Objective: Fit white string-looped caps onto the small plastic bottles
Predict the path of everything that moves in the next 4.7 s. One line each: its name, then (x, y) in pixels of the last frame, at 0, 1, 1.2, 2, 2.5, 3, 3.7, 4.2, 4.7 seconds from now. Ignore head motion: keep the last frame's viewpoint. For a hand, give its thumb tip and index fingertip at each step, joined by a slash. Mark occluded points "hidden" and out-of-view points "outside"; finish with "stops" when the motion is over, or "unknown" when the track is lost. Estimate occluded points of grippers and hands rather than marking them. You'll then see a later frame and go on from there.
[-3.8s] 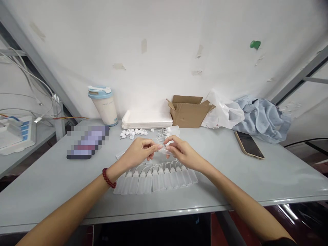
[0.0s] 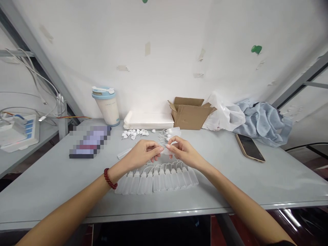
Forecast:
small translucent plastic bottle: (169, 150) (168, 144) (170, 145) (169, 148) (170, 145) (174, 147) (177, 150) stops
white string-looped cap: (164, 148) (162, 145) (163, 145) (163, 149) (165, 144) (169, 148) stops
left hand: (165, 148)/(162, 156) (164, 146)/(162, 155) (164, 145)/(162, 158) (162, 152)/(161, 156) (155, 143)/(156, 139) (150, 139)/(152, 135) (151, 178)/(157, 177) unknown
right hand: (166, 145)/(169, 147) (171, 143)/(168, 146) (171, 145)/(167, 144) (167, 144)/(179, 154) (170, 143)/(177, 151) (175, 149)/(176, 148) (181, 149)/(184, 149) (192, 163)/(188, 159) (192, 163)/(189, 163)

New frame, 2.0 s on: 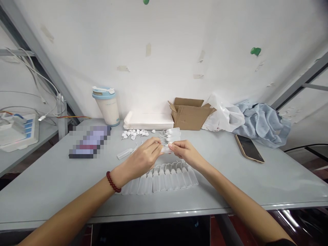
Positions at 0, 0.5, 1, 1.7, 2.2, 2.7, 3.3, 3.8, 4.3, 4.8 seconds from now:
small translucent plastic bottle: (169, 148) (170, 146) (174, 148) (176, 150) stops
white string-looped cap: (163, 149) (165, 144) (169, 148) stops
left hand: (162, 153)/(161, 156) (155, 143)/(156, 139) (150, 139)/(152, 136) (151, 178)/(157, 177) unknown
right hand: (167, 145)/(179, 154) (170, 144)/(177, 152) (175, 149)/(176, 148) (181, 150)/(184, 149) (191, 164)/(188, 159) (192, 164)/(189, 163) (194, 165)/(186, 167) (196, 166)/(192, 168) (192, 165)/(191, 167) (193, 165)/(191, 168)

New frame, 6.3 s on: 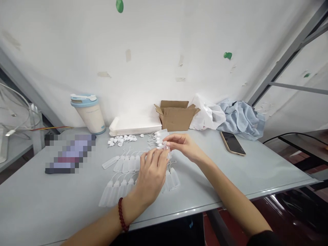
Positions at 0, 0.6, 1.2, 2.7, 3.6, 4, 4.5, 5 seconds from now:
small translucent plastic bottle: (166, 148) (161, 143) (161, 147) (159, 147) (158, 150) (162, 145) stops
left hand: (165, 159)/(169, 150) (156, 152)/(158, 143) (162, 155)/(158, 138) (161, 148)/(162, 147) (158, 147)/(159, 158) (140, 139)/(142, 137) (145, 140)/(146, 142) (147, 138)/(147, 139)
right hand: (167, 143)/(163, 142) (160, 151)/(157, 132) (162, 151)/(156, 142) (158, 151)/(162, 146) (156, 155)/(155, 145) (158, 149)/(161, 142) stops

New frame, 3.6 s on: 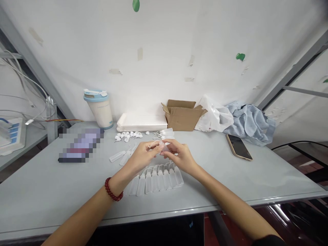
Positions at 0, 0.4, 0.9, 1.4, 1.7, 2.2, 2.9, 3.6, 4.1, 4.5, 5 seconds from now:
small translucent plastic bottle: (165, 148) (168, 143) (168, 141) (169, 141) (163, 144) (158, 150) (160, 152) (160, 153) (159, 152) stops
white string-looped cap: (148, 133) (148, 133) (153, 133) (153, 134) (152, 146) (151, 148) (153, 150) stops
left hand: (165, 144)/(165, 155) (146, 136)/(148, 134) (151, 137)/(151, 140) (153, 136)/(152, 137) (156, 147)/(156, 148) (154, 149)/(155, 153) (155, 152)/(158, 151) (154, 154)/(158, 154) (155, 151)/(154, 160) (156, 150)/(151, 164) (156, 152)/(154, 162)
right hand: (162, 152)/(161, 142) (165, 147)/(167, 141) (164, 146)/(168, 140) (165, 146)/(167, 140) (162, 150)/(162, 143) (158, 156)/(155, 149) (157, 157)/(158, 150) (159, 157)/(159, 155) (158, 156)/(157, 153) (161, 155)/(158, 151) (162, 149)/(159, 152)

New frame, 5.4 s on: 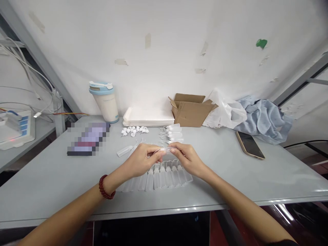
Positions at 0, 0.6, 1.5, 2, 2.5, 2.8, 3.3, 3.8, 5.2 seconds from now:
small translucent plastic bottle: (169, 149) (169, 149) (182, 135) (180, 131) stops
small translucent plastic bottle: (188, 175) (188, 175) (188, 175) (188, 175) (188, 175) (188, 175) (189, 173) (191, 161) (171, 151)
white string-looped cap: (163, 150) (164, 149) (177, 134) stops
white string-looped cap: hidden hidden hidden hidden (134, 132) (140, 134) (151, 143) (152, 142) (164, 149)
left hand: (165, 151)/(158, 165) (166, 150)/(159, 162) (145, 137)/(149, 136) (133, 136)/(137, 135) (134, 135)/(135, 133) (143, 135)/(142, 134) (154, 144)/(152, 144) (156, 143)/(154, 144) (166, 149)/(165, 150)
right hand: (171, 148)/(168, 153) (171, 143)/(177, 154) (179, 135)/(178, 135) (180, 133)/(178, 130) (187, 130)/(183, 127) (189, 162)/(198, 167) (188, 171)/(200, 174) (188, 161)/(197, 165) (166, 153)/(172, 151)

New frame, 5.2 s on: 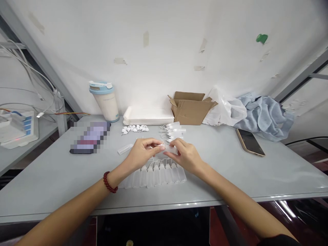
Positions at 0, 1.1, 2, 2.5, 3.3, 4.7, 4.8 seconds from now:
left hand: (166, 147)/(164, 147) (165, 152)/(166, 148) (165, 151)/(165, 154) (166, 149)/(161, 160) (163, 150)/(162, 158) (163, 153)/(162, 158) (163, 154)/(164, 156)
right hand: (166, 151)/(171, 148) (164, 153)/(172, 151) (167, 153)/(170, 150) (167, 153)/(169, 150) (166, 154)/(168, 150) (171, 145)/(167, 152) (170, 144)/(167, 152)

